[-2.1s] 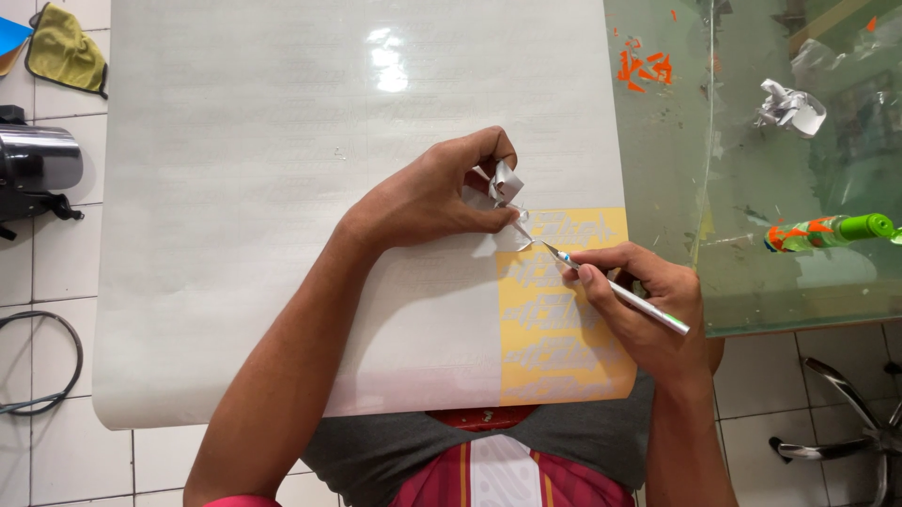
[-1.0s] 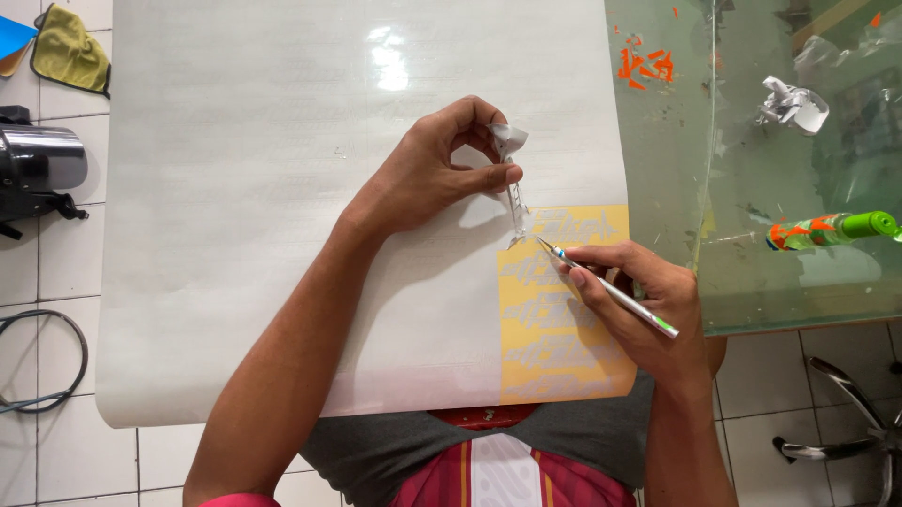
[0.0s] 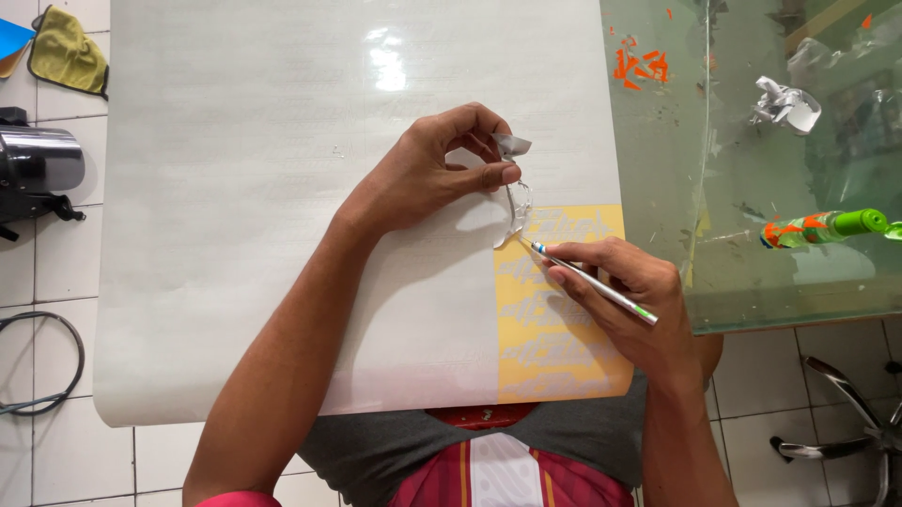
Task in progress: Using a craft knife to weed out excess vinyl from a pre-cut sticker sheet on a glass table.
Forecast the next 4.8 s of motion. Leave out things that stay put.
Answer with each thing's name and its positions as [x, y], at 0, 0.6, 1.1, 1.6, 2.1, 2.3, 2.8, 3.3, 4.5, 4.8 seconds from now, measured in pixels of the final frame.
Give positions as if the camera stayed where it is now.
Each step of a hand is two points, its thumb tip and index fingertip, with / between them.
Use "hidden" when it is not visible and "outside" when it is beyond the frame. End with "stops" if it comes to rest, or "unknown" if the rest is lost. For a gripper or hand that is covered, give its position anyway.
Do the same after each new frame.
silver craft knife: [589, 279] [593, 281] [611, 272] [610, 265] [615, 265] [616, 266] [615, 264] [614, 270] [601, 268] [598, 263]
left hand: [515, 172]/[510, 144] [513, 142]/[510, 134] [525, 135]/[517, 146] [525, 138]/[513, 146] [528, 142]/[509, 149] [537, 150]/[510, 147] [550, 182]/[526, 161] [549, 184]/[523, 164] [511, 155]/[496, 138] [513, 157]/[494, 145]
right hand: [554, 270]/[549, 256] [560, 271]/[557, 254] [570, 254]/[569, 240] [574, 245]/[569, 235] [583, 242]/[579, 235] [582, 243]/[578, 234] [579, 246]/[579, 230] [573, 259]/[575, 237] [575, 260]/[564, 239] [576, 255]/[563, 238]

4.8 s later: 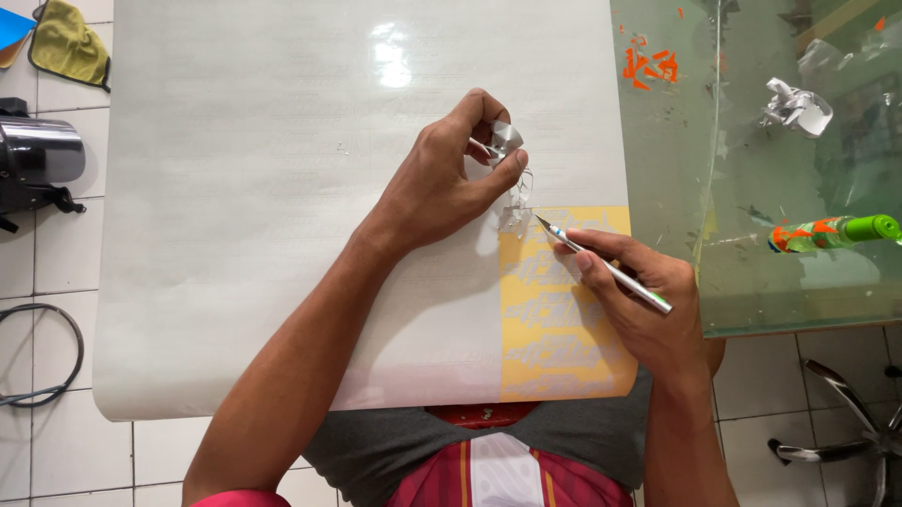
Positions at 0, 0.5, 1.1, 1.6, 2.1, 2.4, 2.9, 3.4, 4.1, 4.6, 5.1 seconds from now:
silver craft knife: [605, 265] [605, 264] [599, 263] [593, 266] [602, 273] [603, 275] [603, 271] [577, 258] stops
crumpled white vinyl scrap: [505, 146] [504, 146] [501, 144] [494, 143] [501, 146] [522, 194] [532, 189] [489, 128] [485, 136] [481, 147] [503, 136]
left hand: [521, 156]/[502, 144] [521, 152]/[501, 141] [519, 150]/[499, 139] [503, 139]/[491, 133] [515, 151]/[497, 139] [548, 220]/[526, 190] [493, 144]/[509, 183] [471, 148]/[480, 132] [479, 139]/[465, 114] [458, 115]/[483, 123] [486, 138]/[471, 114]
right hand: [582, 257]/[570, 239] [583, 259]/[570, 237] [578, 259]/[563, 237] [572, 269]/[558, 238] [579, 268]/[568, 244] [579, 269]/[567, 243] [580, 269]/[569, 244] [555, 251]/[542, 239] [558, 251]/[545, 238] [555, 253]/[541, 237] [554, 258]/[541, 237]

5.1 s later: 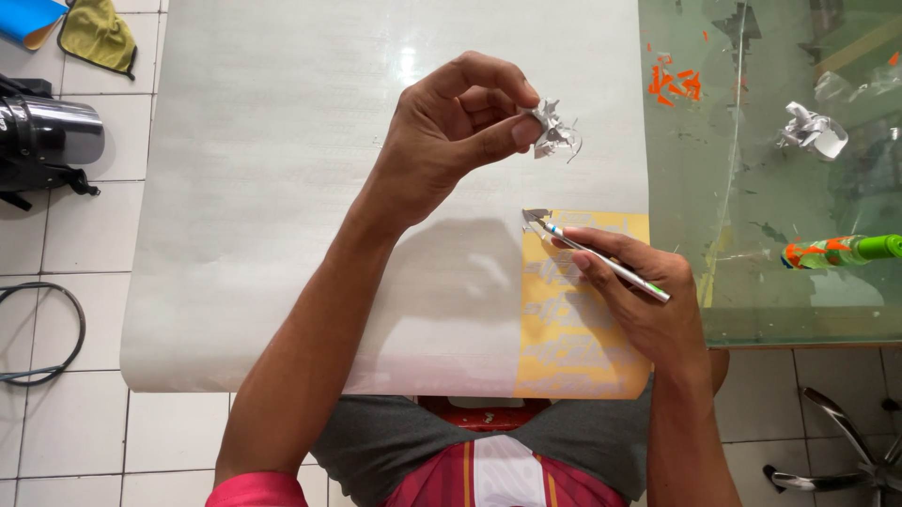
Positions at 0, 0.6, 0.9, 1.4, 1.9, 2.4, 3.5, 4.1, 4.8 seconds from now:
silver craft knife: [603, 259] [641, 269] [658, 269] [675, 262] [666, 258] [674, 257] [678, 274] [688, 274] [687, 269]
crumpled white vinyl scrap: [552, 131] [553, 133] [579, 162] [591, 166] [653, 124] outside [820, 134] [801, 129] [801, 129]
left hand: [535, 131]/[523, 109] [545, 136]/[510, 90] [572, 168]/[574, 141] [578, 176]/[571, 130] [629, 134]/[645, 129] outside [824, 121]/[836, 102] [890, 77]/[874, 96] outside
right hand: [580, 257]/[567, 236] [623, 262]/[613, 244] [646, 280]/[639, 244] [659, 249]/[650, 229] [647, 241]/[638, 222] [662, 238]/[648, 226] [660, 256]/[656, 254] [681, 245]/[653, 233] [678, 243]/[657, 231]

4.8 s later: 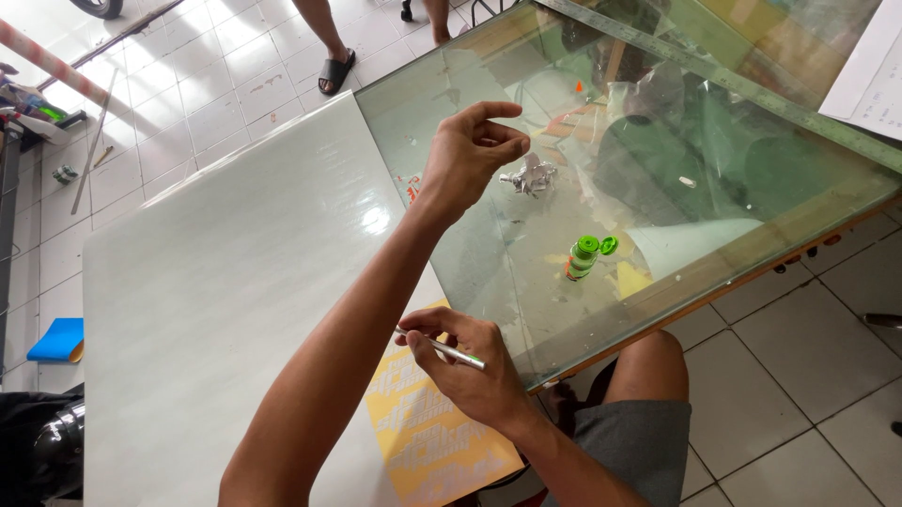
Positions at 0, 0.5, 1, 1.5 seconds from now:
silver craft knife: [438, 346] [491, 327] [525, 320] [518, 347]
left hand: [525, 142]/[520, 112] [475, 135]/[472, 113] [415, 305]/[424, 246] [404, 345]/[421, 274]
right hand: [412, 334]/[401, 329] [463, 301]/[453, 287] [487, 294]/[493, 274] [480, 317]/[472, 285]

